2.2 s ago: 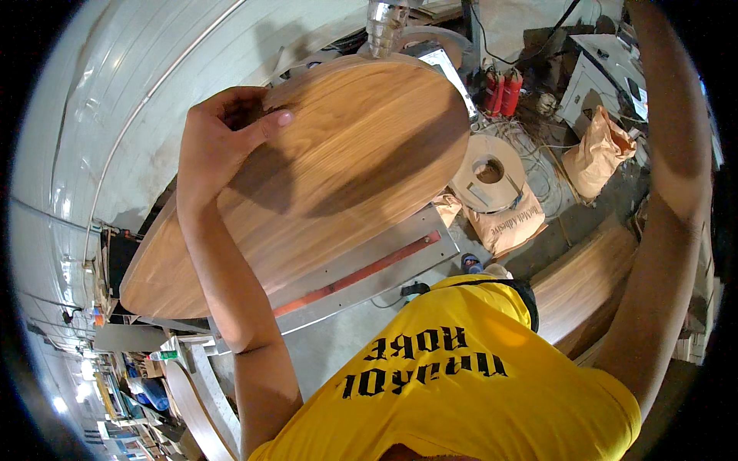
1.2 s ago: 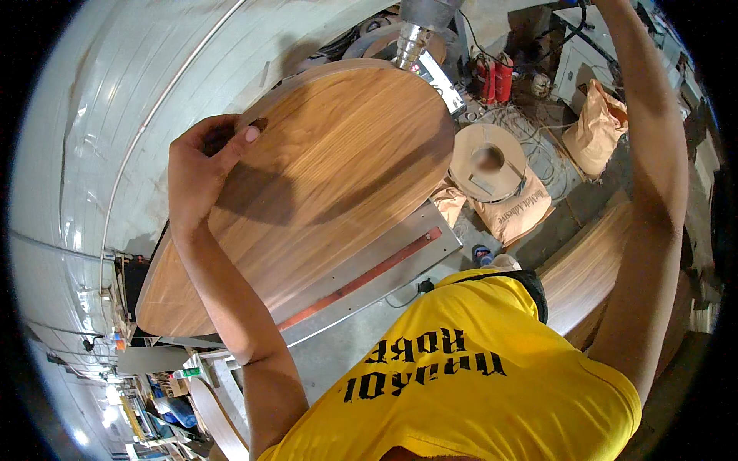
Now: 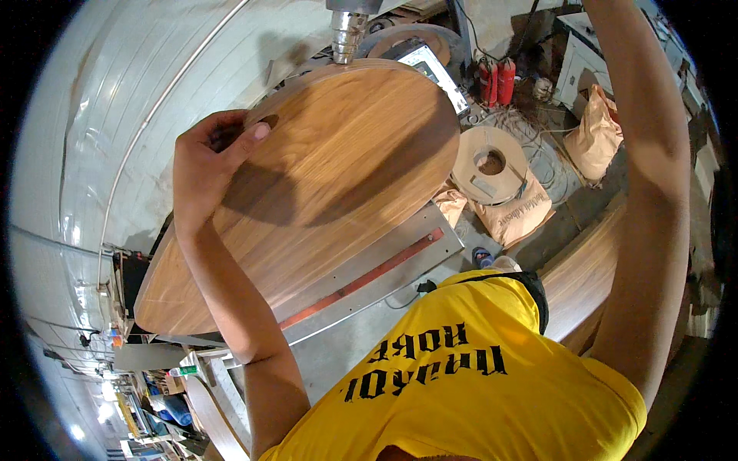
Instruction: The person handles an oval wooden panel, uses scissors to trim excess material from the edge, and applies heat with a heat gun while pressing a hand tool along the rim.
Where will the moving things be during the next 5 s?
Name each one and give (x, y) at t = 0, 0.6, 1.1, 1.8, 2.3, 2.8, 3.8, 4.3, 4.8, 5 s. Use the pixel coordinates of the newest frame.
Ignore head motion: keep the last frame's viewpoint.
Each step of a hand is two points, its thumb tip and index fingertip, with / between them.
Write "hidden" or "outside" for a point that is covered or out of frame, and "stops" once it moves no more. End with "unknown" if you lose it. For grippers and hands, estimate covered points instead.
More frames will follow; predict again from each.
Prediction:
oval wooden panel: (303, 192) (295, 196) (304, 189) (319, 179) (331, 177) (300, 279) (322, 185) (310, 192) (288, 201) (285, 198)
blue heat gun: (351, 18) (312, 28) (359, 21) (412, 33) (535, 77) (500, 168) (496, 160) stops
flat gray metal hand tool: (483, 187) (483, 187) (483, 187) (483, 187) (483, 187) (491, 187) (511, 187) (453, 60) (437, 45) (427, 44)
left hand: (266, 127)/(249, 119) (268, 124)/(248, 117) (264, 123)/(246, 117) (242, 132)/(229, 125) (204, 155)/(194, 144) (165, 206)/(143, 205) (181, 189)/(163, 173) (279, 111)/(260, 104) (288, 98)/(258, 103) (290, 102)/(258, 103)
right hand: outside outside outside outside (520, 34)/(526, 39) (492, 163)/(491, 172) (510, 197)/(506, 200) (459, 71)/(452, 57) (414, 66)/(384, 24) (399, 62)/(364, 21)

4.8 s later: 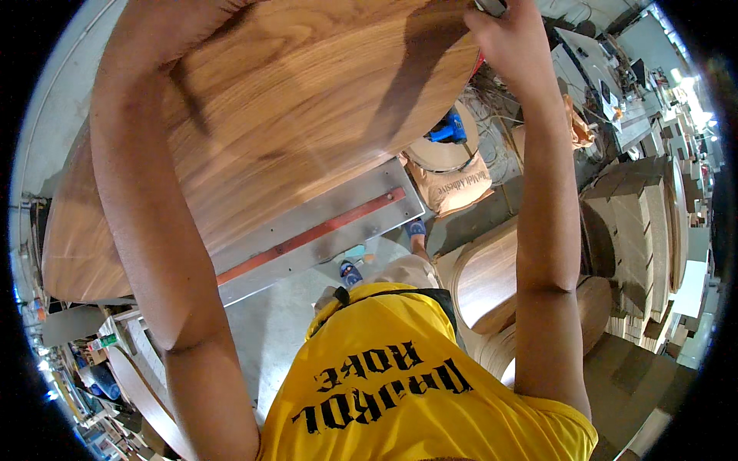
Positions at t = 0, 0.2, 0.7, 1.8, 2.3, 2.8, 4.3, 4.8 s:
oval wooden panel: (271, 121) (269, 116) (266, 120) (269, 118) (245, 123) (253, 141) (236, 160) (240, 158)
flat gray metal hand tool: (490, 6) (487, 1) hidden (494, 15) outside (502, 21) outside (489, 13)
left hand: outside outside outside outside outside outside outside (351, 5)/outside
right hand: (478, 14)/outside (476, 3)/outside outside (497, 37)/outside outside (495, 33)/outside (491, 9)/outside (504, 43)/outside

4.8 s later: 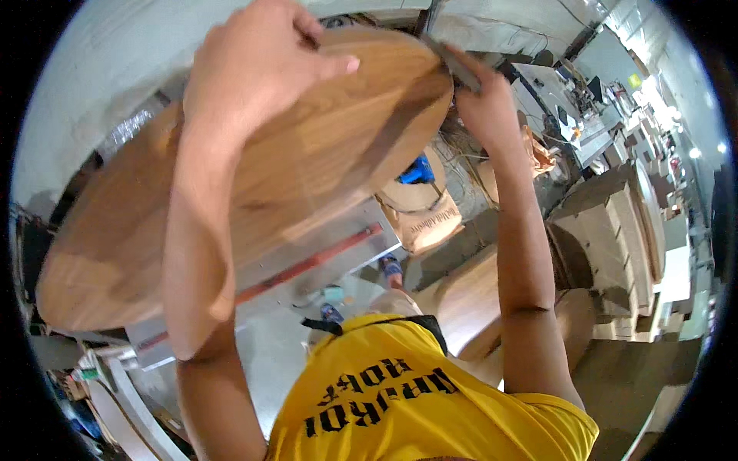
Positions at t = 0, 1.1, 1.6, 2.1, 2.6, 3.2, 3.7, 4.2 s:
oval wooden panel: (259, 179) (258, 172) (275, 172) (275, 161) (295, 158) (281, 167) (274, 164) (265, 174)
flat gray metal hand tool: (453, 65) (377, 34) (431, 57) (472, 80) (465, 111) (469, 84) (466, 64) (444, 69)
left hand: (353, 66)/(305, 40) (340, 59)/(292, 35) (363, 53)/(315, 34) (363, 49)/(313, 29) (374, 59)/(325, 34) (373, 59)/(315, 32) (369, 62)/(305, 20) (366, 59)/(315, 35)
right hand: (464, 90)/(453, 49) (418, 59)/(378, 23) (454, 74)/(432, 22) (468, 87)/(457, 41) (457, 118)/(461, 90) (465, 96)/(466, 58) (468, 83)/(455, 30) (443, 65)/(425, 8)

